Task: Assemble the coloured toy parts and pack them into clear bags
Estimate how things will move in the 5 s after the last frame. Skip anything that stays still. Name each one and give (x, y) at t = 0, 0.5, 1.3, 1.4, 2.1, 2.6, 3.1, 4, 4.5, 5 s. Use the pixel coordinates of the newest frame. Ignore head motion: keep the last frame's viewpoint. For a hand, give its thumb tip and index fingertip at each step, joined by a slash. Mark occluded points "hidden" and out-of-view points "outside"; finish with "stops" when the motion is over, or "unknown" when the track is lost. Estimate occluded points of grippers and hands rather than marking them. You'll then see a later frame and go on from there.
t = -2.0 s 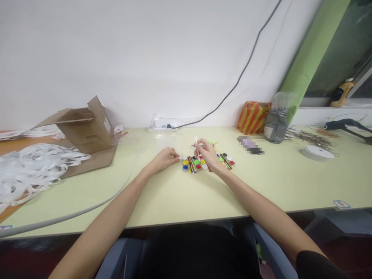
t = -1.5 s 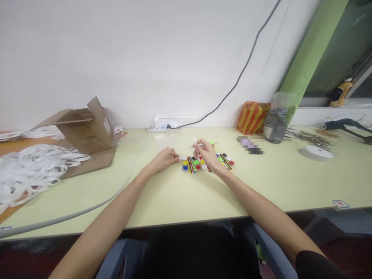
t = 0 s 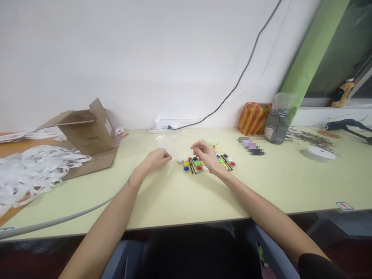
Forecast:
white plastic stick: (170, 167) (169, 169) (174, 171) stops
blue plastic wheel: hidden hidden hidden hidden hidden hidden (199, 147) (185, 144) (184, 152) (187, 155)
blue plastic stick: hidden hidden hidden hidden hidden hidden (196, 147) (180, 142) (183, 147) (188, 151)
left hand: (169, 160)/(164, 165) (170, 166)/(168, 168) (174, 168)/(171, 170) (175, 167)/(171, 170) (176, 167)/(172, 170) (176, 167)/(172, 169) (173, 164)/(170, 166) (183, 152)/(183, 145) (187, 154)/(184, 155) (191, 158)/(188, 156)
right hand: (195, 150)/(192, 150) (196, 150)/(192, 150) (196, 153)/(191, 152) (196, 153)/(191, 152) (196, 153)/(191, 153) (196, 152)/(191, 152) (212, 146)/(206, 143) (187, 145)/(187, 142) (187, 152)/(186, 150) (186, 156)/(190, 154)

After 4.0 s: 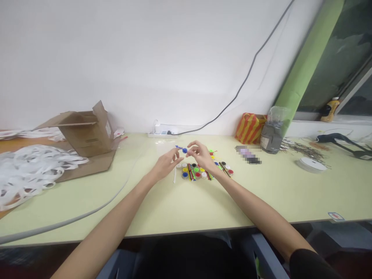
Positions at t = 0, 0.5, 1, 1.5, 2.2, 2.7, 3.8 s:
blue plastic wheel: (185, 150) (185, 158) (187, 161) (184, 159) (179, 157) (179, 164) (179, 170)
blue plastic stick: (181, 148) (183, 153) (189, 157) (193, 155) (199, 152) stops
left hand: (183, 158)/(183, 151) (187, 160)/(184, 161) (191, 164)/(188, 162) (191, 162)/(190, 164) (183, 160)/(182, 158) (182, 167)/(183, 166) (181, 172)/(183, 171)
right hand: (187, 151)/(187, 148) (188, 158)/(187, 156) (186, 162)/(191, 160) (191, 157)/(195, 160) (197, 151)/(200, 155) stops

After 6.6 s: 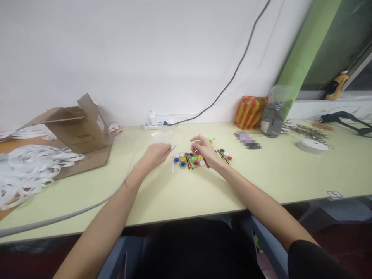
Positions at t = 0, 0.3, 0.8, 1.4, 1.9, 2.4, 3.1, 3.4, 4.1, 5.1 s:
blue plastic stick: (173, 148) (163, 167) (168, 169) stops
yellow plastic wheel: (210, 145) (210, 145) (210, 145) (210, 145) (210, 145) (210, 144) (199, 140) (184, 148) (183, 150) (184, 145)
yellow plastic stick: hidden hidden hidden hidden hidden (210, 143) (197, 140) (185, 146) (190, 139) (194, 141)
left hand: (170, 150)/(168, 155) (163, 160)/(163, 163) (169, 163)/(166, 164) (173, 161)/(168, 165) (172, 157)/(166, 164) (172, 155)/(167, 162) (179, 150)/(180, 146) (185, 151)/(183, 152) (183, 150)/(183, 154) (183, 147)/(183, 145)
right hand: (194, 146)/(192, 142) (193, 147)/(191, 145) (193, 147)/(191, 146) (194, 147)/(191, 146) (214, 138)/(210, 131) (213, 143)/(212, 144) (199, 141)/(198, 142) (184, 149)/(186, 147) (189, 144)/(192, 147) (185, 147)/(191, 149)

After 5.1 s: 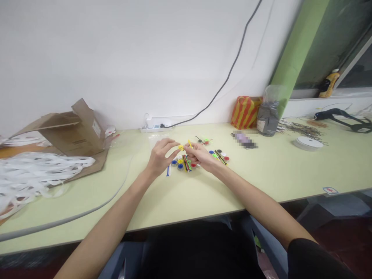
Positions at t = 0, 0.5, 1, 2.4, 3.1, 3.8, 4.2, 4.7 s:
yellow plastic wheel: (181, 147) (180, 151) (175, 165) hidden (174, 167) stops
yellow plastic stick: (190, 143) (188, 146) (198, 139) (189, 154) hidden hidden (165, 164) (164, 168)
left hand: (179, 150)/(180, 148) (180, 152)/(181, 153) (176, 167)/(175, 167) (186, 161)/(179, 168) (156, 158)/(154, 163) (160, 158)/(158, 161) (161, 160)/(159, 166) (164, 163)/(161, 166)
right hand: (182, 150)/(187, 151) (181, 151)/(186, 153) (192, 142)/(194, 142) (185, 144)/(184, 155) (188, 151)/(186, 146) (189, 152)/(185, 149) stops

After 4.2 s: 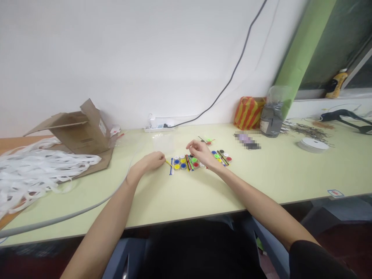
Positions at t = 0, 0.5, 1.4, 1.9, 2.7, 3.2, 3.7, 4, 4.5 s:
yellow plastic stick: (168, 163) (167, 167) (164, 169) (169, 168) stops
red plastic wheel: (209, 143) (209, 143) (209, 143) (209, 143) (209, 143) (209, 143) (210, 144) (202, 139) (183, 149)
red plastic stick: hidden hidden hidden hidden hidden (206, 143) (206, 145) (198, 138) (185, 146)
left hand: (164, 159)/(162, 165) (167, 162)/(164, 165) (167, 165)/(164, 167) (171, 163)/(165, 166) (169, 163)/(163, 165) (172, 154)/(168, 161) (172, 154)/(169, 160) (177, 150)/(175, 151) (185, 152)/(185, 149)
right hand: (192, 151)/(187, 150) (192, 151)/(186, 151) (191, 152)/(186, 152) (191, 152)/(186, 153) (215, 138)/(211, 132) (214, 144)/(208, 143) (213, 143)/(210, 144) (203, 139)/(202, 140) (184, 150)/(187, 148)

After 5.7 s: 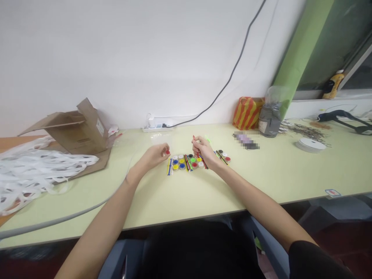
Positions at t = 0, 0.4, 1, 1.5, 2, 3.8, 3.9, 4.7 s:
red plastic stick: (194, 139) (194, 140) (193, 140) (190, 147) (165, 165) hidden hidden (172, 167)
left hand: (169, 154)/(169, 153) (166, 158)/(165, 158) (166, 159)/(165, 159) (167, 153)/(167, 158) (164, 153)/(166, 158) (196, 162)/(210, 164) (190, 159)/(201, 162) (162, 160)/(167, 164)
right hand: (192, 142)/(195, 143) (192, 141)/(195, 143) (191, 141)/(194, 143) (188, 144)/(188, 150) (163, 155)/(171, 159) (173, 159)/(170, 159) (172, 167)/(171, 166) (201, 140)/(199, 140)

